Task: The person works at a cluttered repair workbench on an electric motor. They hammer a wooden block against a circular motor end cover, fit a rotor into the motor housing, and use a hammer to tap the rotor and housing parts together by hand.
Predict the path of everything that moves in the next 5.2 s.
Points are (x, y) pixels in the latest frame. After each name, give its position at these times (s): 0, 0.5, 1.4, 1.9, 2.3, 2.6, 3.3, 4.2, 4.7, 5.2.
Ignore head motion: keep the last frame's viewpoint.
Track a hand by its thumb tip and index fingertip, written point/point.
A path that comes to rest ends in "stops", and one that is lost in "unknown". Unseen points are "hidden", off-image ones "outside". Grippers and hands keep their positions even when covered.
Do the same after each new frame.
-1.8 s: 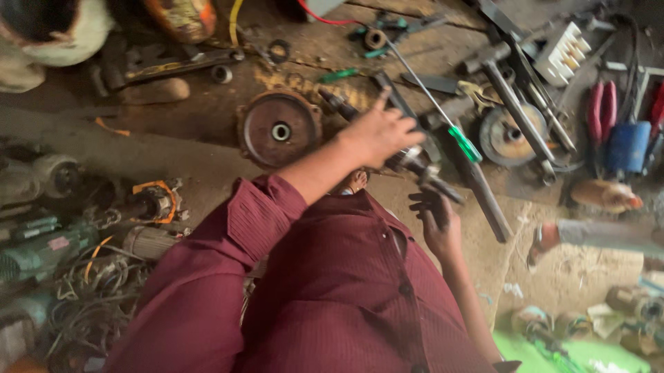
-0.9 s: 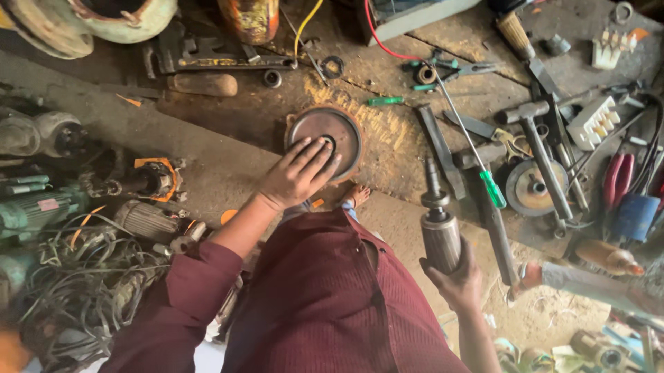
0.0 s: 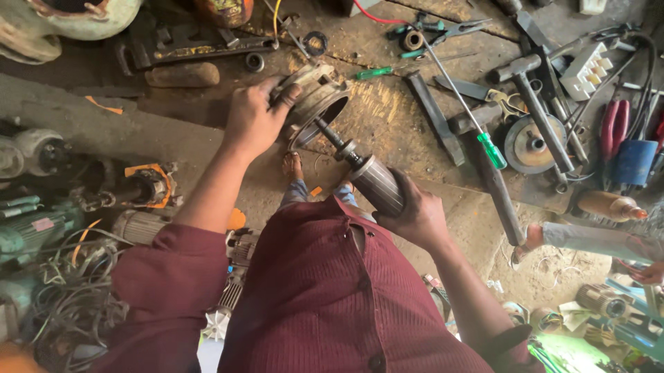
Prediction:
round rusty motor end cover: (314, 104) (316, 102) (302, 94) (307, 104) (307, 101) (336, 107) (360, 108) (335, 218) (320, 281) (289, 306)
motor rotor with shaft: (379, 186) (371, 183) (358, 164) (340, 156) (344, 162) (356, 163) (360, 111) (300, 130) (294, 257) (329, 293)
left hand: (299, 90)/(290, 85) (299, 82)/(290, 81) (275, 63)/(276, 63) (278, 79)/(273, 73) (281, 83)/(278, 78) (319, 116)/(316, 85) (306, 128)/(304, 83) unknown
right hand: (376, 218)/(391, 168) (371, 216)/(387, 166) (363, 199)/(370, 161) (346, 182)/(353, 149) (355, 176)/(363, 152) (350, 192)/(361, 154) (342, 141)/(348, 105) (329, 190)/(362, 133) (306, 253)/(320, 224) (318, 315)/(314, 285)

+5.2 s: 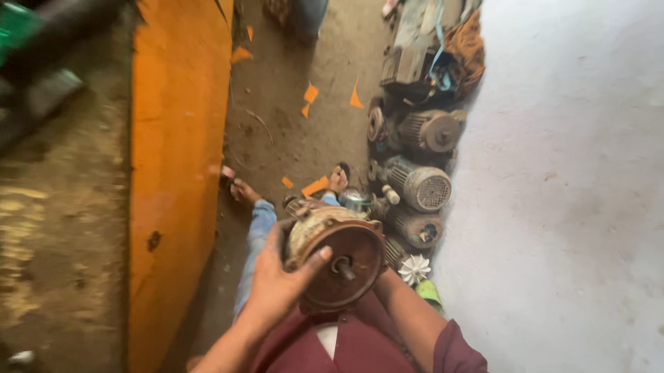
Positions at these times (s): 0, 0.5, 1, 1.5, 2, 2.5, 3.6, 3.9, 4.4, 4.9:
round rusty motor end cover: (334, 259) (333, 186) (315, 154) (308, 154) (308, 155) (307, 158) (311, 178) (329, 220) (161, 286) outside
motor rotor with shaft: (311, 220) (314, 164) (302, 138) (308, 155) (308, 156) (301, 142) (297, 160) (302, 185) (134, 248) outside
left hand: (325, 251)/(302, 223) (331, 173)/(309, 161) (326, 137)/(313, 129) (313, 130)/(303, 130) (314, 138)/(300, 138) (313, 139)/(297, 136) (312, 156)/(291, 154) (331, 231)/(310, 197) (181, 323)/(202, 308) outside
right hand: (348, 222)/(326, 214) (357, 146)/(339, 150) (324, 122)/(314, 130) (317, 125)/(318, 129) (312, 131)/(313, 121) (316, 127)/(317, 130) (327, 150)/(315, 157) (348, 176)/(317, 190) (133, 321)/(86, 227) outside

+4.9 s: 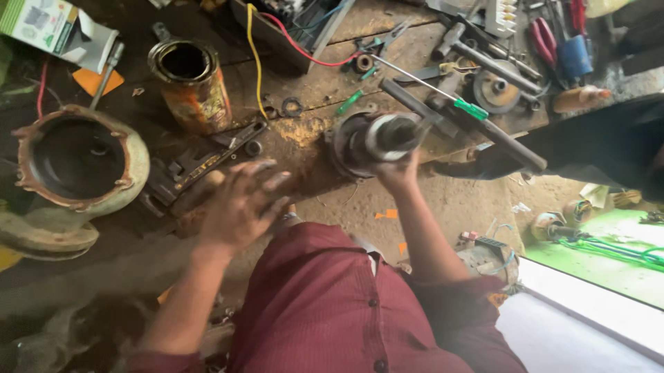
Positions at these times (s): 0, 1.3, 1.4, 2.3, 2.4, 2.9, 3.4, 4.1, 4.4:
round rusty motor end cover: (358, 145) (324, 129) (324, 134) (329, 133) stops
motor rotor with shaft: (392, 137) (399, 95) (395, 98) (390, 101) (395, 103) stops
short dark rectangular bar: hidden hidden hidden (221, 134) (221, 134) (221, 134) (221, 134) (178, 139) (265, 135)
open orange tin can: (192, 85) (192, 85) (192, 85) (192, 85) (192, 85) (192, 87) (214, 81) stops
left hand: (289, 198)/(290, 170) (329, 144)/(321, 135) (331, 145)/(325, 131) (315, 172)/(306, 160) (308, 186)/(299, 175) (224, 123)/(162, 115) (196, 125)/(194, 109) (187, 150)/(186, 150) (282, 156)/(274, 146)
right hand: (354, 153)/(388, 114) (387, 114)/(400, 73) (384, 113)/(397, 69) (390, 122)/(398, 86) (404, 126)/(410, 99) (424, 159)/(427, 144) (403, 179)/(407, 164) (471, 157)/(476, 145) (506, 82)/(514, 66)

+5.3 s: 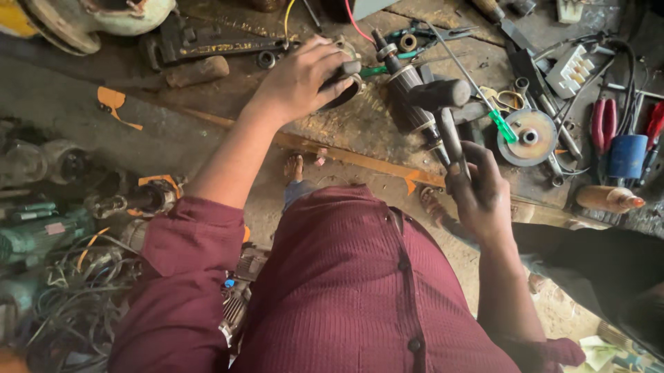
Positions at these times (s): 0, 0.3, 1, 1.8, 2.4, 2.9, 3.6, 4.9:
steel-handled hammer: (446, 119) (475, 104) (442, 130) (410, 98) (378, 84) (409, 77) (602, 154) (432, 68)
short dark rectangular bar: (347, 69) (346, 69) (349, 62) (342, 69) (335, 67) (348, 61) (353, 62) (350, 54)
right hand: (455, 164)/(461, 146) (462, 174)/(471, 140) (440, 185)/(447, 160) (417, 163)/(436, 127) (403, 142)/(405, 103) (418, 143)/(429, 98) (452, 148)/(469, 108) (434, 137)/(457, 90)

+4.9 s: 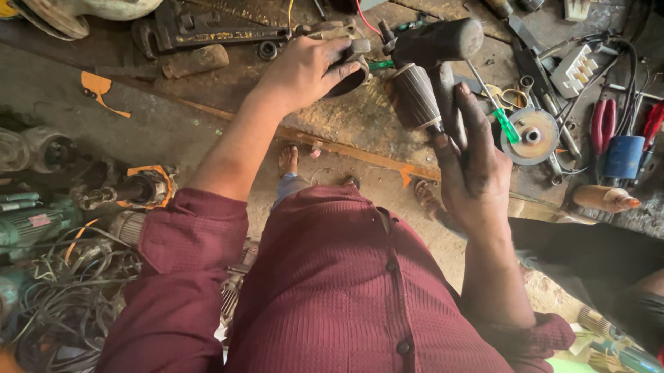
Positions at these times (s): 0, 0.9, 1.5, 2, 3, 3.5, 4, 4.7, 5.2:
round rusty motor end cover: (338, 62) (338, 62) (338, 62) (338, 62) (318, 69) (309, 66) (314, 66) (306, 61) (306, 61)
steel-handled hammer: (441, 67) (436, 59) (597, 131) (489, 89) (485, 133) (474, 115) (437, 114) (383, 93) (372, 101)
short dark rectangular bar: (356, 48) (356, 46) (357, 46) (307, 26) (312, 47) (308, 56) (326, 74) (335, 73) (331, 80)
left hand: (357, 68)/(349, 43) (357, 68)/(348, 42) (357, 69)/(350, 42) (329, 48)/(318, 21) (316, 78)/(307, 20) (319, 79)/(319, 53) (310, 89)/(325, 58) (329, 92)/(341, 61) (329, 88)/(344, 64)
right hand: (440, 137)/(466, 91) (439, 130)/(464, 82) (469, 124)/(493, 85) (468, 154)/(500, 114) (472, 183)/(495, 151) (456, 174)/(482, 137) (419, 176)/(449, 140) (389, 173)/(405, 130) (377, 172)/(391, 129)

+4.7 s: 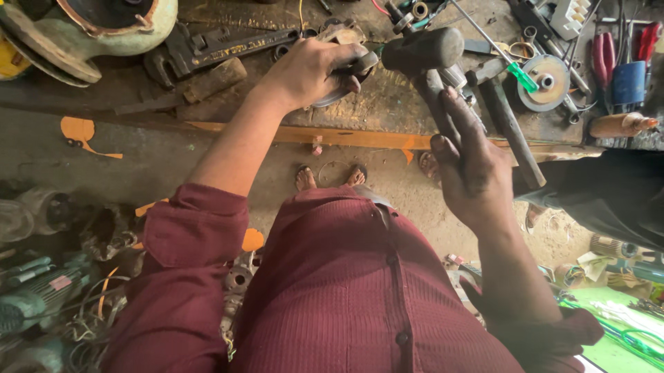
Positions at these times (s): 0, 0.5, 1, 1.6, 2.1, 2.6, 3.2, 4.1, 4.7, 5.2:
round rusty motor end cover: (337, 64) (337, 64) (337, 64) (337, 64) (337, 64) (337, 64) (337, 64) (342, 51) (368, 52) (379, 31)
steel-handled hammer: (428, 73) (409, 82) (471, 65) (631, 60) (420, 62) (461, 52) (398, 45) (491, 126) (493, 110) (488, 97)
short dark rectangular bar: (361, 64) (358, 71) (361, 61) (365, 59) (356, 56) (364, 49) (352, 53) hidden hidden hidden
left hand: (357, 84)/(366, 51) (356, 80)/(370, 53) (360, 83)/(364, 49) (360, 81)/(367, 48) (359, 75)/(364, 49) (359, 74)/(361, 41) (357, 76)/(364, 51) (326, 75)/(333, 18) (375, 64)/(374, 31) (363, 55)/(358, 36)
right hand: (445, 146)/(459, 103) (426, 149)/(433, 106) (460, 138)/(485, 98) (561, 140)/(615, 95) (436, 131)/(442, 83) (459, 127)/(483, 77) (431, 116)/(442, 64) (487, 171)/(504, 140) (495, 155)/(505, 123) (492, 140)/(504, 104)

